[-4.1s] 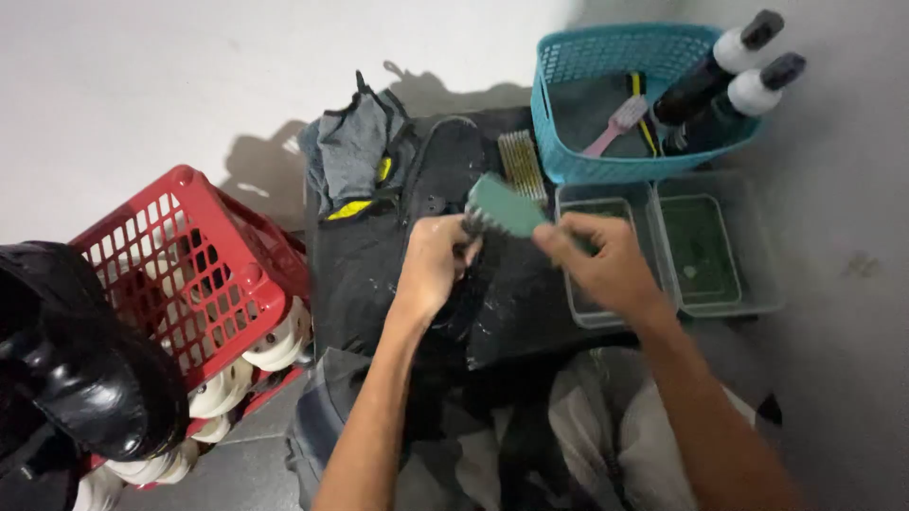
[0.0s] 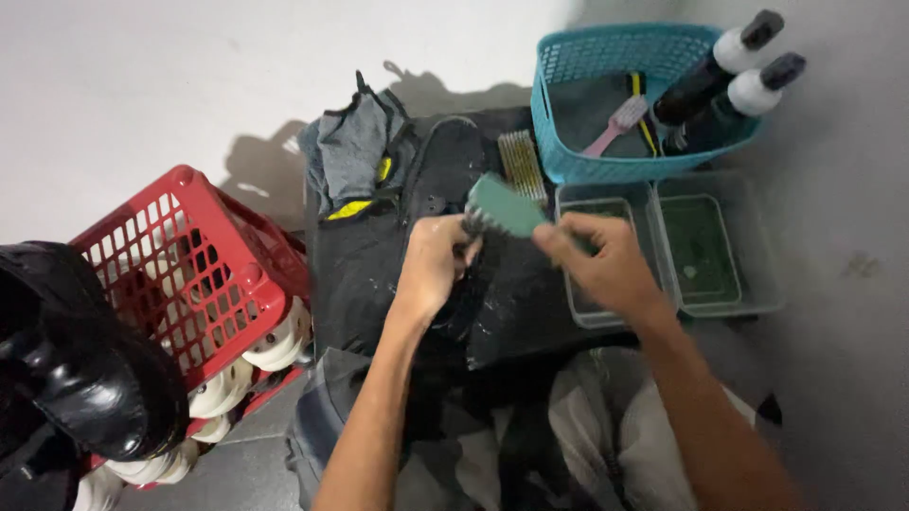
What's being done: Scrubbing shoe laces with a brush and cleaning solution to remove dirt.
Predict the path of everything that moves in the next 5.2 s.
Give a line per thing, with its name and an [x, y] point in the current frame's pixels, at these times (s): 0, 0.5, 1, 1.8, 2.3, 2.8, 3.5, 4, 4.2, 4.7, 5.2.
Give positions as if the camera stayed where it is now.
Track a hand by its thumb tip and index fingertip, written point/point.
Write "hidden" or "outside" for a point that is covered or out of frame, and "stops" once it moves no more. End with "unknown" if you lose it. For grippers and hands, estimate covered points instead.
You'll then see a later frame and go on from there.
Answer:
green scrubbing brush: [523, 217] hidden hidden [499, 210] [501, 208] [519, 199] [522, 182] [520, 194] [514, 199] [495, 222] [494, 225]
bunch of dark soapy shoelaces: [467, 238] [467, 238] [461, 230] [450, 215] [471, 223] [465, 199] [483, 201] [481, 198] [473, 212] [442, 234] [421, 219]
left hand: [483, 248]/[465, 264] [483, 248]/[465, 264] [486, 236]/[477, 260] [449, 213]/[450, 234] [462, 204]/[486, 231] [453, 204]/[472, 233] [469, 218]/[482, 241] [489, 210]/[497, 214] [479, 216]/[498, 226] [441, 214]/[417, 243] [415, 214]/[447, 200]

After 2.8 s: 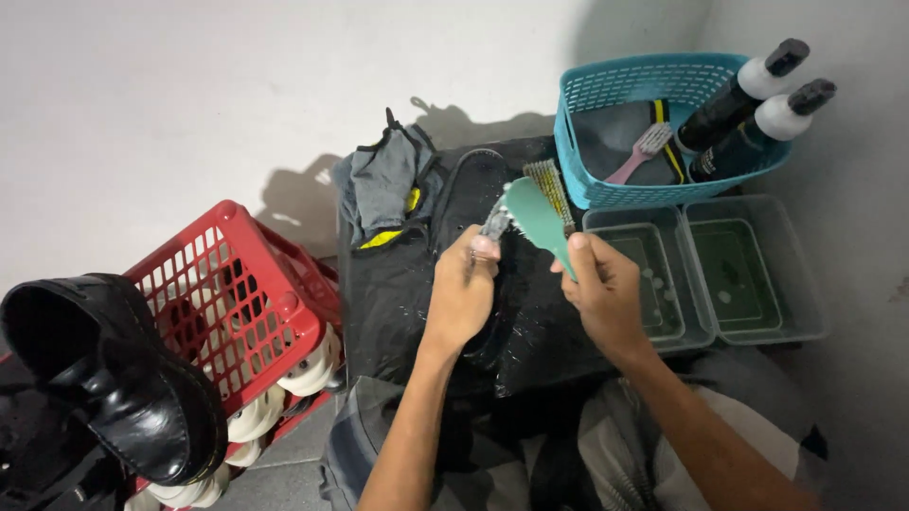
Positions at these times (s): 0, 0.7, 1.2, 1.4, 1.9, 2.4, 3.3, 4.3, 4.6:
green scrubbing brush: [545, 229] [548, 212] [546, 223] [540, 229] [523, 251] [521, 253] [504, 261] [499, 290] [501, 285]
bunch of dark soapy shoelaces: [493, 229] [510, 231] [509, 229] [502, 242] [471, 264] [450, 249] [454, 279] [462, 292] [465, 297]
left hand: [481, 234]/[499, 261] [497, 247]/[510, 269] [517, 240]/[525, 244] [508, 247]/[527, 255] [470, 244]/[447, 273] [445, 245]/[475, 230] [450, 246]/[449, 259] [452, 227]/[487, 227] [460, 214]/[476, 241]
right hand: [575, 235]/[553, 272] [573, 223]/[567, 261] [566, 233]/[560, 272] [566, 242]/[568, 286] [545, 260]/[553, 299] [541, 257]/[542, 292] [525, 271]/[525, 300] [520, 288]/[559, 327] [521, 280]/[551, 325]

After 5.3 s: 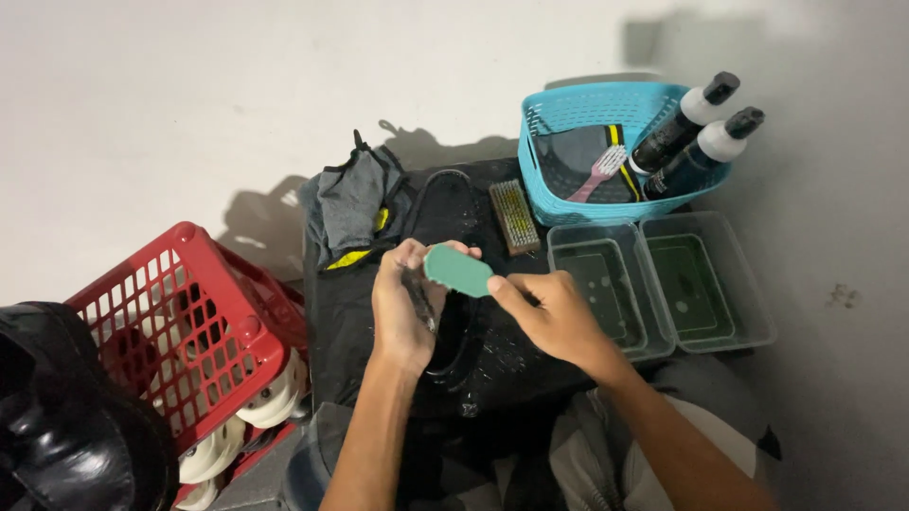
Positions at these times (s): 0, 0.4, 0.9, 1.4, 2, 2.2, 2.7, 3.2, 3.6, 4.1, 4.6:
green scrubbing brush: [473, 278] [466, 300] [474, 296] [474, 312] [473, 312] [475, 291] [460, 306] [471, 291] [472, 317] [474, 301] [473, 320]
bunch of dark soapy shoelaces: [419, 297] [433, 318] [422, 298] [420, 293] [423, 296] [425, 303] [412, 283] [432, 314] [424, 302] [433, 317] [425, 291]
left hand: [416, 241]/[440, 261] [420, 244]/[423, 275] [415, 246]/[434, 270] [421, 250]/[455, 250] [415, 239]/[449, 231] [408, 238]/[446, 227] [401, 237]/[435, 224] [399, 238]/[452, 239] stops
right hand: [492, 279]/[524, 323] [484, 295]/[520, 334] [498, 294]/[526, 336] [496, 307]/[532, 341] [494, 304]/[536, 338] [496, 287]/[535, 328] [477, 312]/[521, 341] [490, 291]/[532, 331] [493, 315]/[531, 347] [497, 302]/[536, 340] [494, 319]/[540, 348]

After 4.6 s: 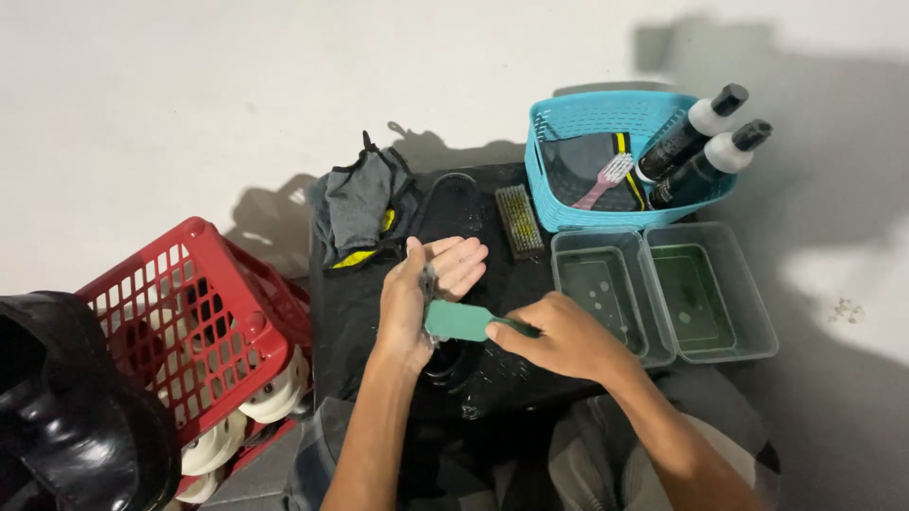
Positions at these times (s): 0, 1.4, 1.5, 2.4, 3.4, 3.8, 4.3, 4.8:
green scrubbing brush: [474, 324] [481, 283] [495, 264] [497, 268] [497, 267] [524, 238] [509, 258] [506, 261]
bunch of dark soapy shoelaces: [428, 294] [431, 303] [436, 301] [438, 289] [445, 279] [457, 265] [452, 268] [449, 271]
left hand: [413, 237]/[461, 241] [406, 229]/[465, 240] [414, 232]/[462, 246] [405, 246]/[452, 252] [422, 241]/[477, 270] [452, 241]/[483, 298] [440, 247]/[468, 252] [437, 252]/[469, 268]
right hand: [495, 324]/[539, 354] [503, 285]/[532, 329] [515, 276]/[535, 326] [519, 277]/[539, 322] [519, 279]/[541, 327] [538, 257]/[559, 306] [526, 269]/[551, 315] [525, 268]/[550, 321]

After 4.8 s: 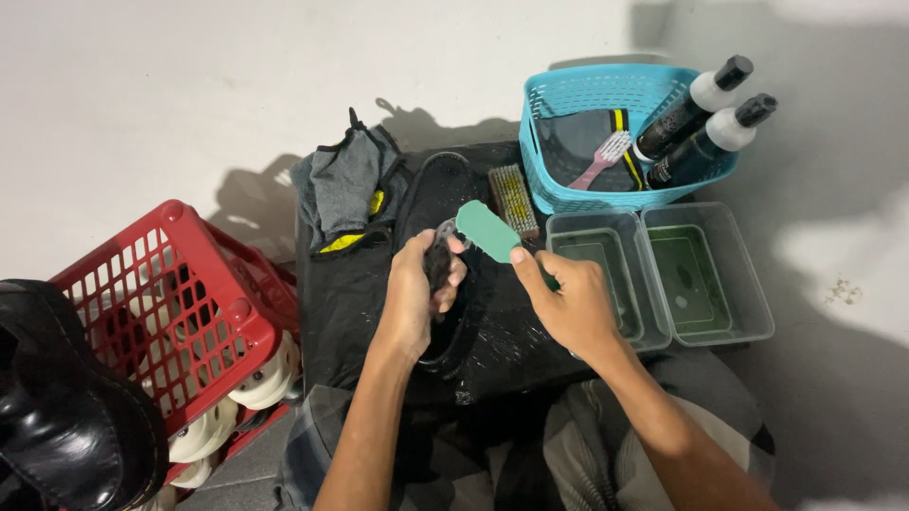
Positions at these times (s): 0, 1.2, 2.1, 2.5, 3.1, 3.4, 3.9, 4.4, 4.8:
green scrubbing brush: [500, 241] [490, 250] [471, 278] [501, 234] [503, 233] [502, 239] [497, 239] [492, 248] [505, 233]
bunch of dark soapy shoelaces: [440, 253] [437, 241] [434, 234] [454, 242] [456, 240] [450, 236] [457, 248] [444, 257] [457, 246]
left hand: [427, 232]/[461, 249] [428, 235]/[444, 249] [413, 220]/[451, 226] [438, 220]/[468, 262] [448, 225]/[447, 276] [438, 239]/[462, 250] [440, 236]/[459, 262] [434, 231]/[453, 256] [433, 228]/[451, 261]
right hand: [520, 249]/[545, 304] [510, 257]/[542, 306] [493, 281]/[533, 319] [517, 252]/[547, 300] [522, 250]/[550, 300] [519, 256]/[545, 304] [514, 256]/[544, 300] [510, 263]/[541, 304] [522, 252]/[555, 294]

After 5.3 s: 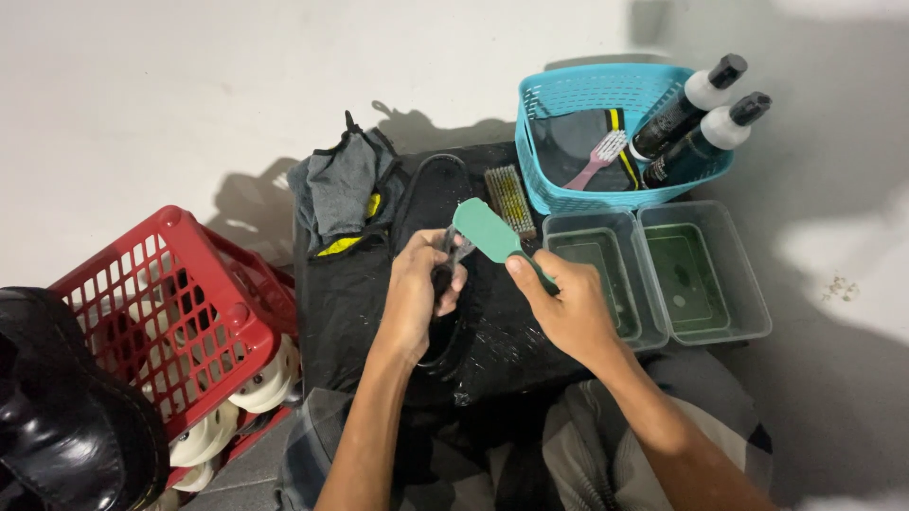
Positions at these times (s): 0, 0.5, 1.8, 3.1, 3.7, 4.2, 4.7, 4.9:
green scrubbing brush: [498, 240] [528, 216] [483, 258] [491, 230] stops
bunch of dark soapy shoelaces: [450, 255] [467, 246] [444, 276] [437, 253] [444, 250] [448, 239] stops
left hand: [444, 255]/[456, 246] [452, 248]/[472, 244] [439, 238]/[447, 273] [430, 259]/[432, 278] [443, 257]/[441, 288] [465, 251]/[482, 264] [461, 239]/[474, 248] [464, 243]/[473, 245]
right hand: [515, 258]/[548, 302] [541, 239]/[557, 285] [502, 267]/[529, 309] [513, 249]/[530, 299] [510, 240]/[528, 291] [514, 241]/[527, 293] [512, 245]/[535, 293] [514, 244]/[536, 292]

